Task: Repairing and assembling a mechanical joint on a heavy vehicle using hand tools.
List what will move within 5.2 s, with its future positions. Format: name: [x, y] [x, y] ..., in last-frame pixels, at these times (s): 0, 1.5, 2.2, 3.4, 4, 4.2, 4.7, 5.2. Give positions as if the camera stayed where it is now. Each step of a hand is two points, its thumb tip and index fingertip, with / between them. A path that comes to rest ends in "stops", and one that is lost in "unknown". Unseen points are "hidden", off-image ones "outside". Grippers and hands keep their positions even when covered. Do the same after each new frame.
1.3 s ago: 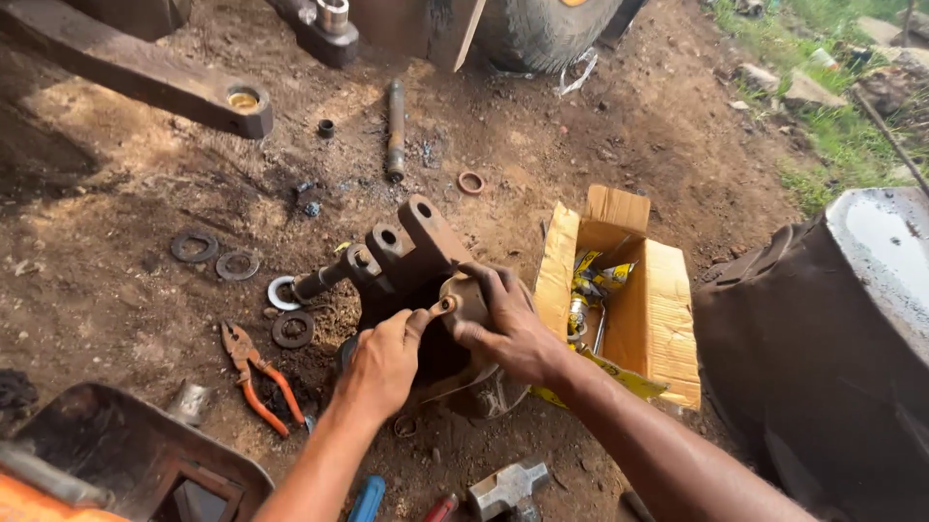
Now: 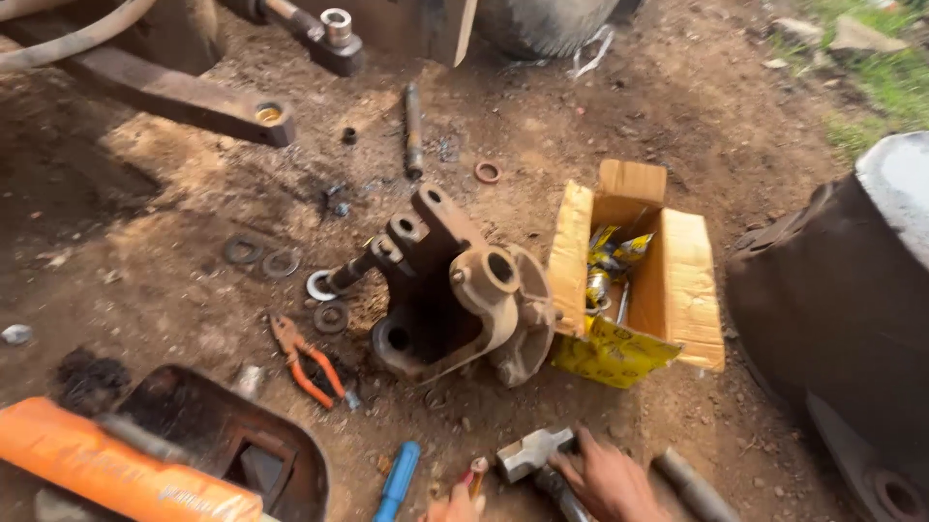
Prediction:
steel sledge hammer: [540, 461] outside outside hidden [899, 227] [892, 232] [896, 218] hidden
blue-handled screwdriver: [396, 483] [564, 180] [586, 178] [604, 174] [567, 136] [580, 138] [591, 136] [594, 93]
right hand: [552, 455]/[575, 435] [788, 317]/[801, 348] [758, 323]/[759, 344] outside [729, 301]/[748, 320] [724, 308]/[746, 329] [721, 303]/[750, 326] outside

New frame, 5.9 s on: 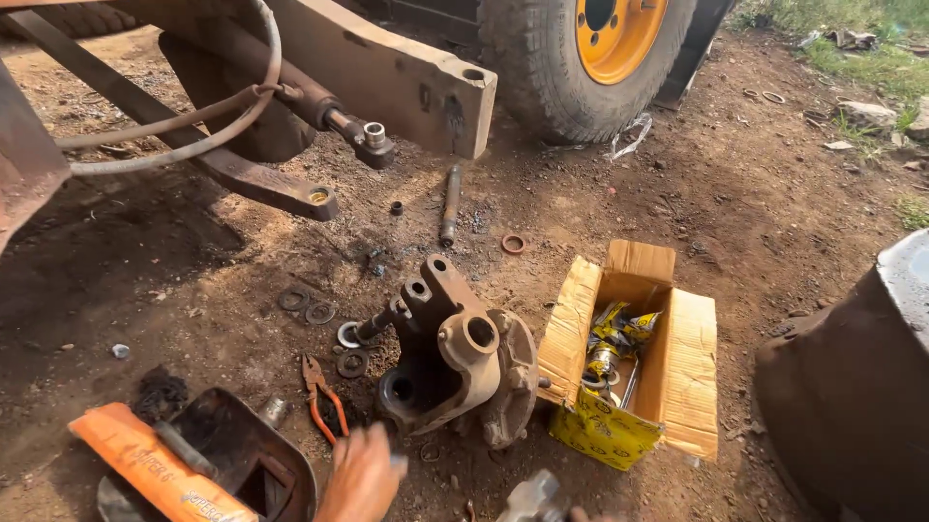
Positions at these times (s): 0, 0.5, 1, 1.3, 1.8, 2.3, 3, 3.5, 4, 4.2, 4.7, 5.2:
steel sledge hammer: [568, 423] [521, 501] stops
blue-handled screwdriver: [428, 403] [392, 498] [392, 498] [392, 498] [392, 498] [392, 498] [392, 498] [392, 498] [392, 498] [392, 498] hidden hidden
orange-handled pliers: [319, 391] [319, 391] [319, 391] [319, 391] [327, 393] [366, 406] [394, 378] [425, 370] [430, 365] [426, 364] [436, 371] [439, 371]
left hand: [407, 449]/[384, 426] [442, 329]/[425, 332] [438, 334]/[422, 344] [432, 332]/[424, 352] [355, 417]/[340, 412] [365, 417]/[371, 424] [399, 435]/[403, 417] [415, 437]/[421, 402] [421, 410]/[413, 368] [408, 401]/[410, 366] [433, 395]/[425, 382] [431, 415]/[414, 365]

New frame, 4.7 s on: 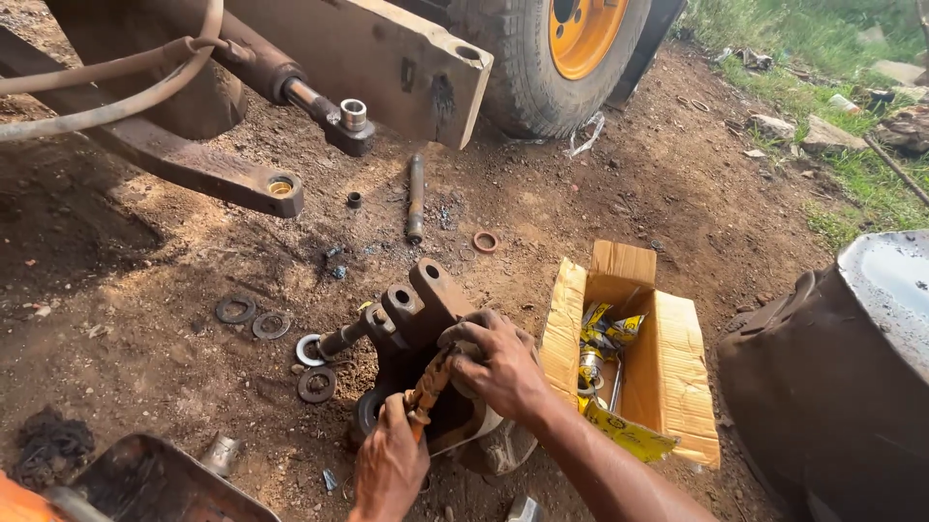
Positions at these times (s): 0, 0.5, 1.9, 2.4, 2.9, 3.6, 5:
orange-handled pliers: [427, 393] [427, 392] [417, 384] [418, 376] [438, 405] [423, 390] [403, 371]
cast iron steering knuckle with hub: [440, 367] [441, 367] [445, 366] [448, 357] [450, 372] [448, 360] [458, 361]
left hand: [415, 418]/[404, 403] [412, 441]/[389, 384] [385, 422]/[381, 382] [386, 395]/[382, 374] [423, 446]/[412, 440] [411, 416]/[394, 413] [359, 387]/[363, 360]
right hand: [451, 361]/[446, 341] [451, 365]/[445, 345] [452, 372]/[442, 348] [454, 367]/[448, 342] [459, 368]/[444, 346] [457, 365]/[443, 339] [496, 381]/[502, 344]

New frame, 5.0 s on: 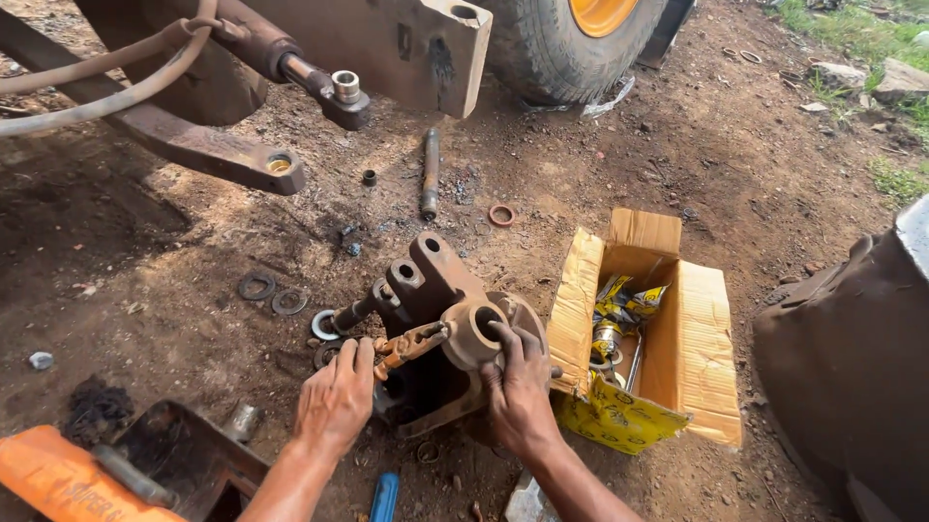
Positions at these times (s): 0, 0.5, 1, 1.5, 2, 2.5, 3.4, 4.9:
orange-handled pliers: [398, 349] [398, 349] [401, 362] [419, 422] [372, 449] [326, 477] stops
cast iron steering knuckle with hub: [453, 339] [451, 342] [453, 340] [456, 350] [448, 350] [452, 348] [444, 355] [432, 347]
left hand: [354, 365]/[358, 338] [358, 359]/[371, 325] [363, 384]/[365, 356] [425, 470]/[410, 471] [426, 390]/[413, 377] [445, 324]/[422, 338] [430, 342]/[422, 358] outside
right hand: [484, 360]/[492, 323] [476, 361]/[485, 328] [478, 360]/[486, 327] [486, 368]/[496, 333] [481, 376]/[497, 343] [485, 367]/[502, 329] [471, 383]/[486, 309] [453, 369]/[474, 298]

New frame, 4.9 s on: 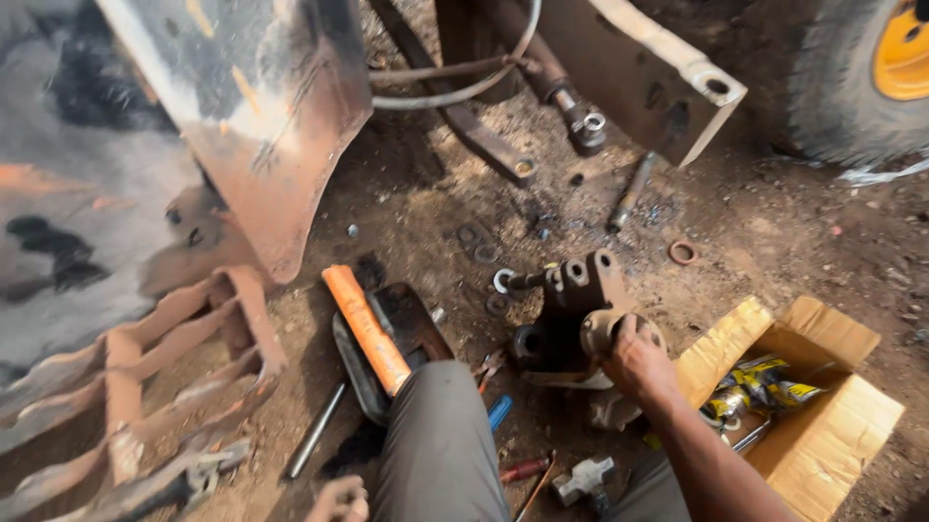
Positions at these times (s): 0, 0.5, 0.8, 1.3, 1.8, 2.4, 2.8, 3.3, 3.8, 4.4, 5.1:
blue-handled pliers: hidden [432, 459] [467, 436] [602, 350] [574, 343] [561, 338] [560, 333] stops
right hand: [596, 358]/[633, 317] [609, 363]/[641, 329] [617, 368]/[644, 332] [535, 399]/[543, 370] [551, 379]/[545, 372] [550, 367]/[542, 367] [549, 376]/[540, 372] [545, 365]/[535, 363] [546, 361]/[535, 364] [551, 383]/[546, 381] [543, 376]/[537, 374]

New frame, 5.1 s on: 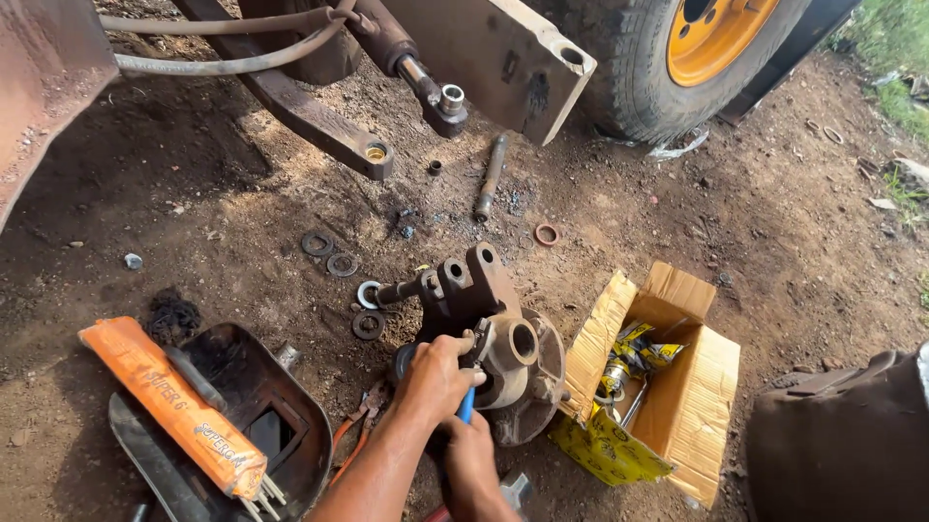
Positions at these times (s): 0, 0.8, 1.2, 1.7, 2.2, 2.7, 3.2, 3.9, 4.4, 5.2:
blue-handled pliers: [470, 381] [466, 372] [464, 376] [464, 382] [471, 364] [478, 389] [480, 362] [503, 395] [497, 361] [488, 359]
left hand: [480, 375]/[466, 342] [460, 374]/[473, 341] [468, 375]/[467, 338] [474, 382]/[459, 332] [446, 383]/[460, 332] [486, 376]/[464, 357] [463, 378]/[465, 329] [503, 381]/[491, 381] [474, 378]/[475, 337] [480, 379]/[476, 341]
right hand: [442, 416]/[434, 414] [433, 394]/[422, 385] [434, 404]/[422, 398] [440, 402]/[424, 404] [444, 390]/[421, 405] [454, 418]/[442, 415] [419, 430]/[443, 421] [489, 440]/[475, 448] [473, 497]/[462, 504] [454, 412]/[440, 403]

